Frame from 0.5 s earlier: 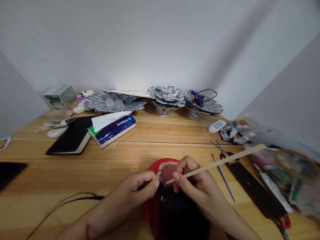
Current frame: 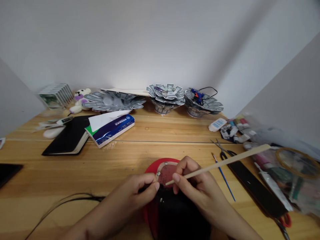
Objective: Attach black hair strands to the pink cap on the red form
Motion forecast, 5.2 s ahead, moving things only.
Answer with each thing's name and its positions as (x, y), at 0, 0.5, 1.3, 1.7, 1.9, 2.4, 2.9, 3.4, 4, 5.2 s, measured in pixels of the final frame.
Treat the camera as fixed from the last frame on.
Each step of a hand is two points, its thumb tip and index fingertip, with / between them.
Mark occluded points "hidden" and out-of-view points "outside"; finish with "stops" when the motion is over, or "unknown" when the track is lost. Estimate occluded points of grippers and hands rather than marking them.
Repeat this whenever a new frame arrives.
long wooden stick: (218, 165) (219, 165) (218, 165) (217, 164) (217, 163) (216, 164) (212, 161) (214, 162) (228, 177) (222, 180)
bundle of long black hair strands: (95, 198) (99, 197) (99, 196) (99, 196) (99, 196) (98, 191) (103, 187) (100, 189) (100, 189) (103, 186)
right hand: (172, 171)/(177, 184) (171, 172)/(177, 185) (172, 173)/(177, 187) (172, 171)/(177, 185) (171, 171)/(177, 185) (171, 170)/(177, 186) (173, 170)/(177, 184) (174, 172)/(177, 191) (177, 181)/(178, 191) (178, 181)/(179, 189)

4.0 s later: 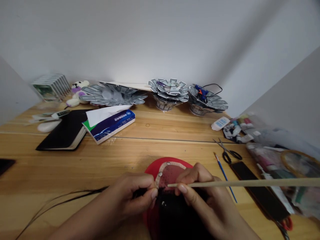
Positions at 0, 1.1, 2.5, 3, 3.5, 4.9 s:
long wooden stick: (240, 183) (233, 186) hidden (194, 202) (224, 185) (229, 170)
bundle of long black hair strands: (96, 191) (99, 189) hidden hidden (105, 182) (86, 194)
left hand: (158, 188)/(145, 203) (163, 196)/(146, 212) unknown

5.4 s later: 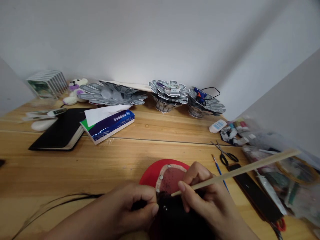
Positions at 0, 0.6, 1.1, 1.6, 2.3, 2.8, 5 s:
long wooden stick: (234, 173) (238, 186) (239, 186) (239, 183) (231, 176) (239, 178) hidden
bundle of long black hair strands: (90, 196) (91, 196) (84, 198) (82, 199) (73, 199) (87, 197) (123, 182)
left hand: (164, 206)/(151, 226) (166, 217)/(148, 237) (165, 216)/(141, 235) (163, 208)/(140, 229) (146, 203)/(126, 223) (161, 219)/(146, 237) (135, 179)/(136, 193)
right hand: (179, 179)/(187, 203) (179, 190)/(182, 201) (180, 187)/(182, 200) (179, 186)/(180, 200) (180, 182)/(183, 199) (176, 182)/(190, 200) unknown

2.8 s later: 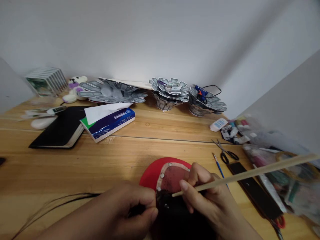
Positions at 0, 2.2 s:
bundle of long black hair strands: (87, 195) (124, 181)
left hand: (163, 217)/(147, 235) (137, 177)/(137, 191)

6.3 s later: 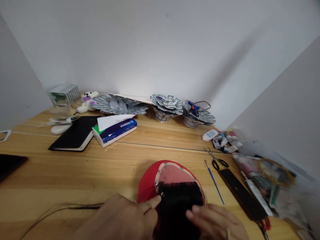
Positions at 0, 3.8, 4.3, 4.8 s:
long wooden stick: hidden (195, 187) (204, 155) (202, 155)

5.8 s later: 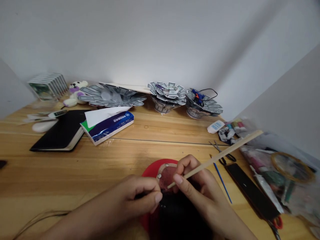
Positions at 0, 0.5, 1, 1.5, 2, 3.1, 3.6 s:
long wooden stick: (215, 159) (214, 159) (214, 158) (208, 153) (210, 154) (212, 156) (222, 171)
bundle of long black hair strands: (61, 213) (68, 213) (83, 209) (86, 210) (96, 202) (93, 200) (94, 200)
left hand: (162, 193)/(150, 208) (164, 186)/(153, 201) (163, 192)/(160, 203) (151, 203)/(153, 210) (154, 201)/(157, 214) (155, 193)/(161, 204) (155, 196)/(158, 210)
right hand: (173, 174)/(176, 184) (174, 173)/(176, 184) (174, 173)/(175, 185) (172, 173)/(176, 180) (170, 174)/(177, 184) (178, 174)/(178, 180) (178, 180)/(180, 184)

